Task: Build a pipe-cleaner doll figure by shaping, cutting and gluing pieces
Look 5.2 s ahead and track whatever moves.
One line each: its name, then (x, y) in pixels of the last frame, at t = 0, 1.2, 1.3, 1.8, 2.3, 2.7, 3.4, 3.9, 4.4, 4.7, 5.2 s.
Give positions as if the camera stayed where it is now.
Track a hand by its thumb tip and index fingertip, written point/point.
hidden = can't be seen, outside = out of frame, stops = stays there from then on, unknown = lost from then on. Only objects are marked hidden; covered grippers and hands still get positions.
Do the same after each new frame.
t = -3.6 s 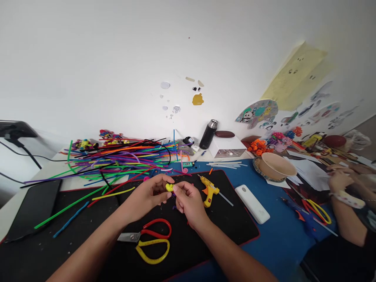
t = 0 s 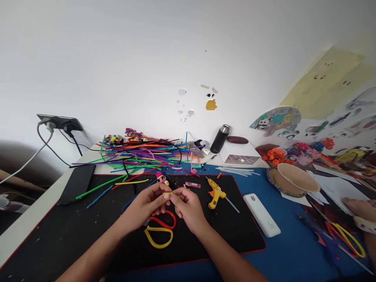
left hand: (170, 193)/(170, 194) (173, 193)/(172, 189) (173, 190)/(172, 189) (175, 191)/(173, 188) (175, 190)/(173, 190) (177, 190)/(174, 190) (178, 191)/(176, 190) (179, 192)/(175, 191) (179, 193)/(174, 191) (176, 193)/(174, 191) (174, 195)/(173, 193)
right hand: (169, 194)/(171, 199) (175, 187)/(176, 194) (176, 186)/(177, 193) (175, 186)/(176, 194) (174, 186)/(175, 195) (175, 186)/(177, 194) (178, 186)/(178, 194) (178, 187)/(179, 196) (177, 188)/(177, 196) (177, 189)/(177, 196) (174, 192)/(175, 199)

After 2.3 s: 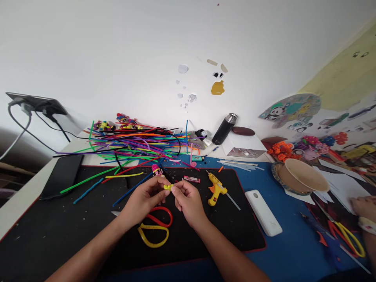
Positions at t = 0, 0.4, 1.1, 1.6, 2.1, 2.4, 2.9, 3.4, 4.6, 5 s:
right hand: (171, 185)/(172, 193) (172, 185)/(174, 193) (175, 185)/(175, 192) (176, 186)/(176, 194) (175, 187)/(174, 193) (174, 188)/(175, 194) (170, 190)/(171, 197) (206, 189)/(204, 193) (213, 201)/(213, 198) (216, 201)/(216, 197)

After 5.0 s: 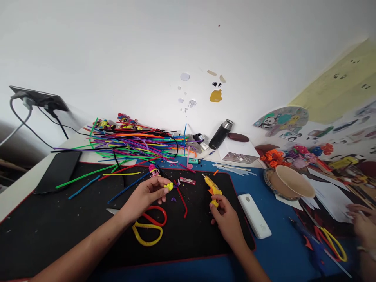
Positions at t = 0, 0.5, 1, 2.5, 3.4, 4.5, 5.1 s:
small twisted yellow pipe-cleaner piece: (169, 186) (165, 190) (174, 205) (165, 182) (162, 188) (151, 183) (152, 182)
yellow hot glue gun: (214, 191) (213, 190) (201, 177) (178, 176) (177, 179) (181, 180) (181, 184)
left hand: (172, 189)/(170, 185) (167, 193)/(167, 189) (175, 207)/(174, 203) (166, 186)/(162, 181) (162, 192)/(160, 188) (151, 185)/(149, 184) (153, 184)/(150, 182)
right hand: (210, 203)/(210, 199) (211, 197)/(210, 200) (203, 191)/(201, 191) (172, 196)/(170, 197) (166, 201)/(169, 188) (176, 187)/(169, 184) (178, 186)/(172, 200)

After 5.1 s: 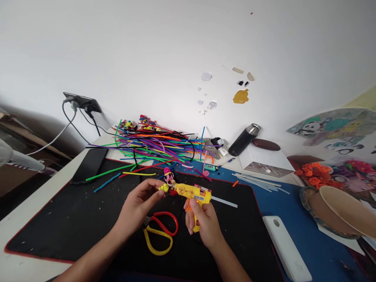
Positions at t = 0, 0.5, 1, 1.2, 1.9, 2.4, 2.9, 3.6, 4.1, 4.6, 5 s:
right hand: (192, 197)/(185, 211) (190, 201)/(185, 216) (190, 197)/(186, 214) (189, 196)/(186, 213) (189, 194)/(187, 212) (189, 191)/(188, 211) (190, 193)/(190, 216) (190, 197)/(189, 217) (191, 197)/(189, 217) (191, 196)/(192, 220) (190, 196)/(190, 217)

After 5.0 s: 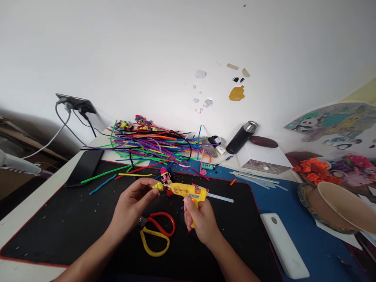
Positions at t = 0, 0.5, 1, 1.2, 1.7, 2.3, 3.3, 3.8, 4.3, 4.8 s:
small twisted yellow pipe-cleaner piece: (158, 186) (158, 184) (162, 182) (170, 187) (175, 193) (177, 197) (176, 198) (156, 184) (152, 183) (150, 182)
yellow hot glue gun: (192, 193) (191, 194) (198, 188) (194, 188) (190, 190) (191, 190) (189, 190) (191, 193) (186, 195) (185, 196)
left hand: (160, 189)/(157, 185) (159, 187)/(156, 184) (163, 185)/(159, 182) (172, 191)/(168, 187) (178, 199)/(174, 194) (177, 196)/(175, 198) (179, 200)/(176, 200) (158, 187)/(155, 189) (154, 186)/(152, 190) (153, 185)/(151, 190)
right hand: (185, 196)/(186, 218) (185, 196)/(182, 213) (188, 189)/(186, 203) (184, 188)/(182, 195) (179, 191)/(178, 198) (182, 192)/(178, 199) (180, 190)/(180, 212) (182, 195)/(177, 204) (175, 198)/(178, 219) (173, 199)/(176, 221)

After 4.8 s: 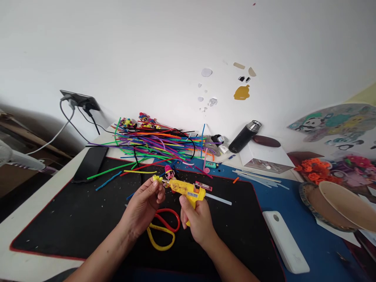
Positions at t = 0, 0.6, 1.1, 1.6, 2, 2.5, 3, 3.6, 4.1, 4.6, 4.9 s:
small twisted yellow pipe-cleaner piece: (157, 179) (157, 179) (157, 178) (158, 180) (157, 180) (158, 180) (137, 171) (171, 185) (177, 188) (184, 193) (185, 196)
yellow hot glue gun: (191, 193) (191, 193) (190, 194) (191, 194) (191, 194) (191, 196) (194, 196) (234, 196) (234, 201) stops
left hand: (161, 182)/(158, 187) (160, 182)/(157, 189) (160, 181)/(155, 189) (161, 183)/(157, 191) (160, 182)/(156, 192) (160, 183)/(156, 191) (142, 174)/(136, 179) (172, 188)/(168, 191) (180, 192)/(175, 193) (186, 197)/(181, 196) (187, 200)/(183, 200)
right hand: (180, 195)/(182, 217) (181, 195)/(185, 219) (180, 196)/(181, 218) (181, 196)/(185, 220) (181, 195)/(186, 222) (181, 198)/(185, 221) (187, 197)/(181, 209) (237, 187)/(225, 193) (231, 197)/(227, 208) (214, 204)/(213, 213) (192, 202)/(191, 203)

